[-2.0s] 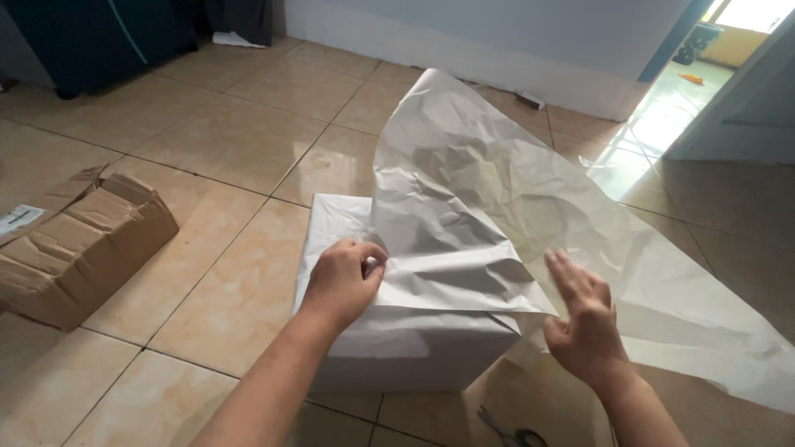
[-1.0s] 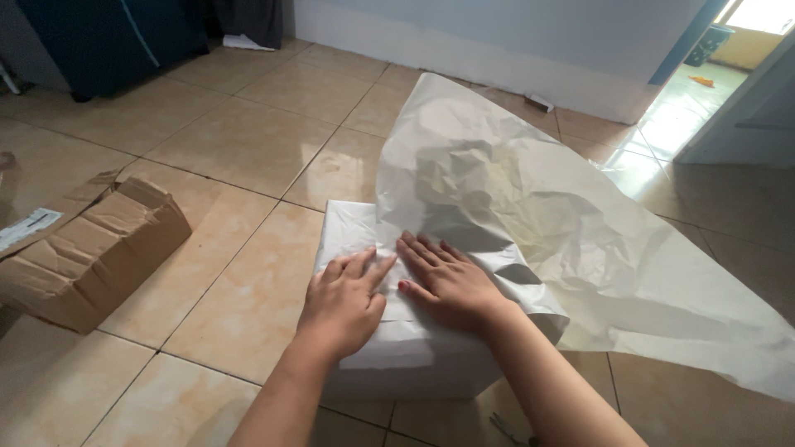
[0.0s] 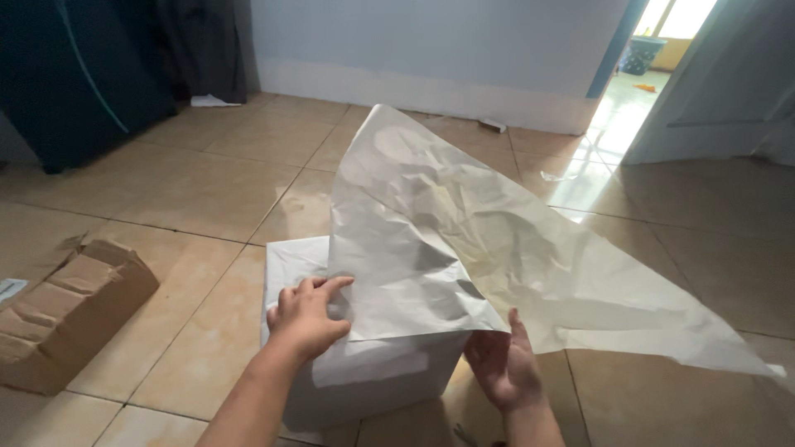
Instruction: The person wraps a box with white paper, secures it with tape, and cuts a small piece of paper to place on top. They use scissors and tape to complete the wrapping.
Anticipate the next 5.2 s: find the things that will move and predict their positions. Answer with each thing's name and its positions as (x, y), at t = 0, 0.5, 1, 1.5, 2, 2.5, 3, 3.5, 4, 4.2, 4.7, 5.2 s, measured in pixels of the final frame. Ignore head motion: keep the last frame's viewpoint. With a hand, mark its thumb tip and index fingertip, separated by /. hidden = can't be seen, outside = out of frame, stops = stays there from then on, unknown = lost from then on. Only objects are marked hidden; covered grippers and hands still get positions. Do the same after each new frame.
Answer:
crumpled white paper sheet: (478, 242) (536, 230) (603, 311) (601, 345) (594, 352) (585, 353) (584, 350) (585, 349) (584, 346) (583, 349) (594, 362) (591, 364)
gray-handled scissors: (463, 436) (463, 436) (463, 436) outside outside outside outside outside outside outside outside outside
left hand: (344, 325)/(344, 284) (421, 325)/(413, 264) (548, 409)/(510, 349) (526, 435)/(499, 380) outside/(500, 407) outside/(496, 409) outside/(493, 401) outside/(508, 414) outside/(500, 421) outside/(499, 421) outside/(480, 409) outside/(465, 405)
right hand: (511, 315)/(479, 314) (611, 317)/(598, 294) outside/(619, 439) outside outside outside outside outside outside outside outside outside

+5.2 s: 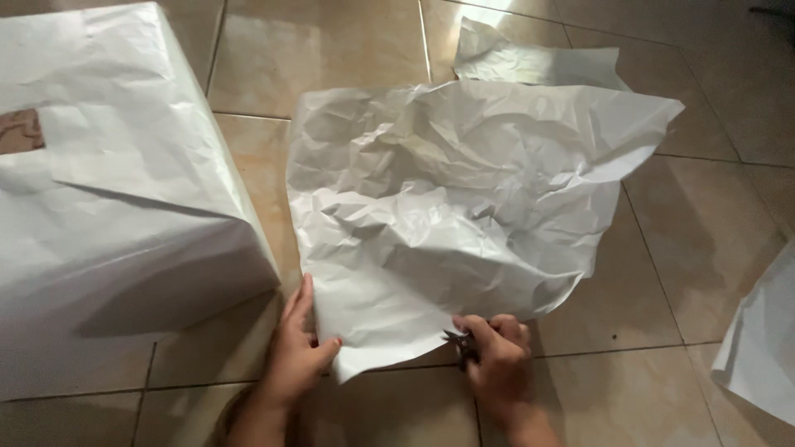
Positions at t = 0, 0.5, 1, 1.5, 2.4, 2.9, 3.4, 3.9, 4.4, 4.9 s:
crumpled white paper sheet: (453, 211) (464, 198) (666, 158) (485, 141) (462, 172) (466, 163) (472, 168) (471, 184) (466, 174) (463, 178)
gray-handled scissors: (462, 341) (559, 327) outside (567, 317) (459, 321) (490, 304) (539, 293) (523, 292) (516, 283) (525, 301)
left hand: (339, 336)/(311, 270) (343, 299)/(352, 268) (506, 112)/(519, 105) (321, 172)/(335, 166) (351, 243)/(336, 237) (390, 303)/(342, 261) (387, 306)/(364, 236) (390, 298)/(354, 217) (385, 293)/(361, 224) (389, 304)/(358, 213)
right hand: (467, 344)/(462, 319) (540, 303)/(554, 299) (741, 234)/outside (530, 297)/(558, 279) (436, 315)/(452, 289) (467, 297)/(476, 294) (505, 275)/(522, 273) (502, 276)/(508, 273) (490, 262)/(496, 259) (499, 290)/(504, 283)

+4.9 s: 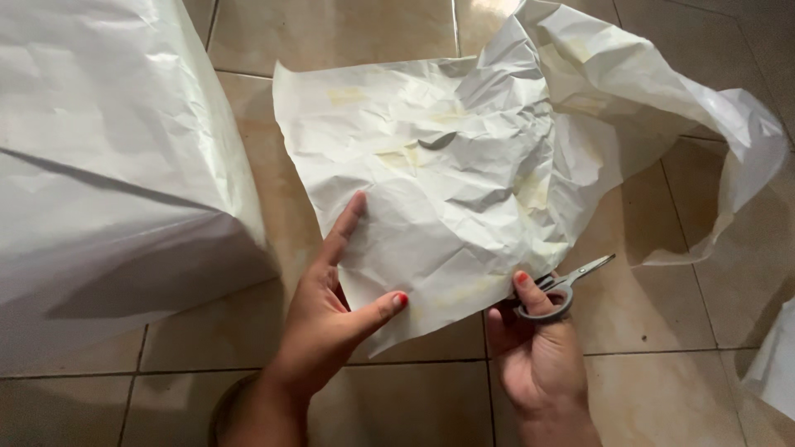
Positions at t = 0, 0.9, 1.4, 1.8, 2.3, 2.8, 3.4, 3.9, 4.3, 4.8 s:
crumpled white paper sheet: (484, 149) (490, 158) (484, 153) (485, 153) (480, 149) (470, 148) (469, 146) stops
gray-handled scissors: (556, 288) (554, 301) (489, 379) (507, 357) (496, 348) (505, 345) (498, 345) (492, 344) stops
left hand: (405, 300)/(364, 195) (400, 307)/(362, 203) (392, 304)/(355, 203) (388, 310)/(353, 201) (389, 312)/(351, 205) (384, 313)/(345, 203) (382, 313)/(342, 203) (380, 312)/(342, 203) (379, 311)/(340, 202) (386, 307)/(337, 199)
right hand: (526, 276)/(530, 268) (549, 295)/(523, 289) (506, 399)/(442, 376) (533, 381)/(457, 353) (509, 378)/(451, 346) (524, 371)/(457, 342) (505, 372)/(455, 343) (496, 368)/(452, 345) (494, 363)/(454, 345) (489, 361)/(463, 342)

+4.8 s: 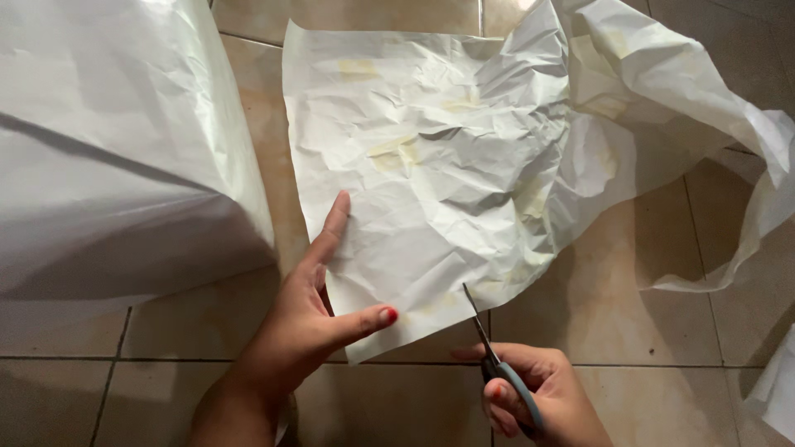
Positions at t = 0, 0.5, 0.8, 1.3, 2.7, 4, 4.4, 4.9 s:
crumpled white paper sheet: (497, 149) (496, 147) (496, 147) (495, 148) (492, 157) (489, 169) (485, 171) (481, 176)
gray-handled scissors: (496, 360) (492, 354) (488, 353) (483, 344) (471, 302) (465, 308) (465, 311) (478, 323)
left hand: (392, 316)/(350, 194) (396, 321)/(353, 199) (396, 320)/(353, 199) (396, 325)/(355, 202) (391, 321)/(361, 216) (379, 310)/(365, 224) (382, 317)/(365, 220) (384, 327)/(352, 203)
right hand: (493, 383)/(464, 357) (495, 377)/(453, 354) (490, 374)/(452, 354) (484, 360)/(446, 351) (473, 306)/(463, 338) (468, 315)/(445, 329) (466, 324)/(439, 321) (471, 341)/(447, 325)

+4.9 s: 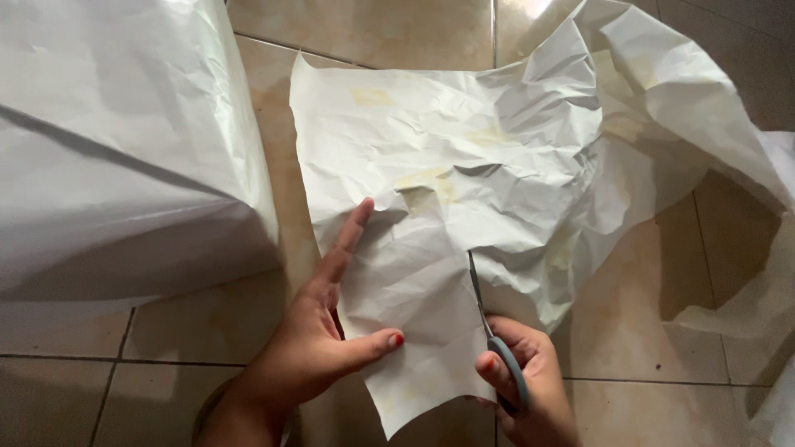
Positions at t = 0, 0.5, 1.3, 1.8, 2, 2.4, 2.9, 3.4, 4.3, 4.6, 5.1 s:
gray-handled scissors: (491, 335) (486, 326) (476, 298) (471, 293) (472, 292) (476, 324) (472, 316) (468, 308) (473, 301) (472, 305) (497, 306)
left hand: (399, 338)/(370, 206) (396, 335)/(364, 204) (396, 338)/(368, 208) (400, 343)/(372, 213) (397, 343)/(377, 225) (393, 308)/(369, 213) (393, 309)/(368, 212) (394, 311)/(370, 212) (400, 315)/(379, 215) (398, 313)/(376, 213) (394, 303)/(340, 208)
right hand: (484, 355)/(457, 334) (478, 339)/(453, 325) (474, 313)/(444, 307) (468, 307)/(447, 303) (465, 305)/(447, 299) (468, 340)/(446, 328) (465, 325)/(438, 319) (457, 316)/(433, 309) (467, 311)/(438, 307) (461, 320)/(435, 308) (461, 328)/(466, 295)

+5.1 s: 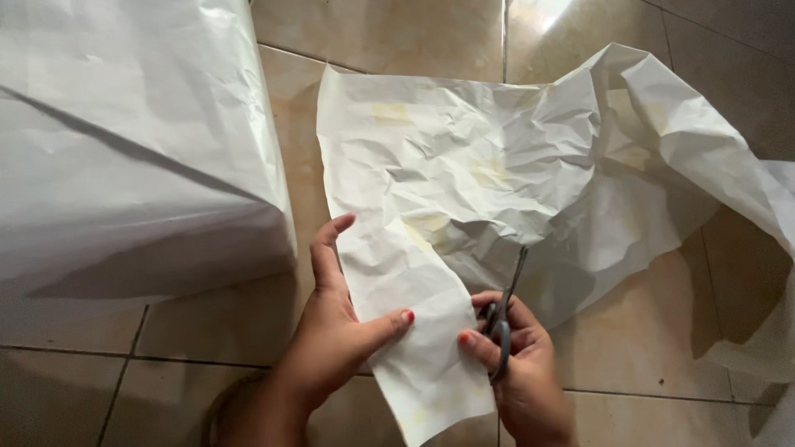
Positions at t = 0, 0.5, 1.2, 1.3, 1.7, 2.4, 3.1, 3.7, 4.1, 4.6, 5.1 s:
crumpled white paper sheet: (522, 205) (534, 208) (537, 194) (541, 195) (549, 212) (550, 205) (549, 198) (538, 204) (533, 201) (526, 213) (524, 215)
gray-handled scissors: (503, 317) (558, 331) (554, 337) (524, 345) (498, 285) (499, 283) (506, 275) (521, 293) (511, 283) (503, 320) (487, 352)
left hand: (407, 310)/(356, 216) (415, 303)/(419, 261) (427, 311)/(391, 224) (416, 319)/(384, 216) (404, 341)/(404, 226) (350, 261)/(350, 263) (389, 292)/(371, 235) (388, 312)/(372, 231) (340, 276)/(337, 270) (390, 294)/(369, 264) (387, 302)/(377, 250)
right hand: (467, 337)/(473, 305) (533, 344)/(533, 316) (522, 352)/(533, 314) (507, 352)/(513, 320) (465, 295)/(487, 278) (465, 275)/(486, 276) (473, 262)/(489, 264) (504, 290)/(490, 277) (479, 300)/(485, 271) (478, 347)/(468, 301) (477, 365)/(464, 346)

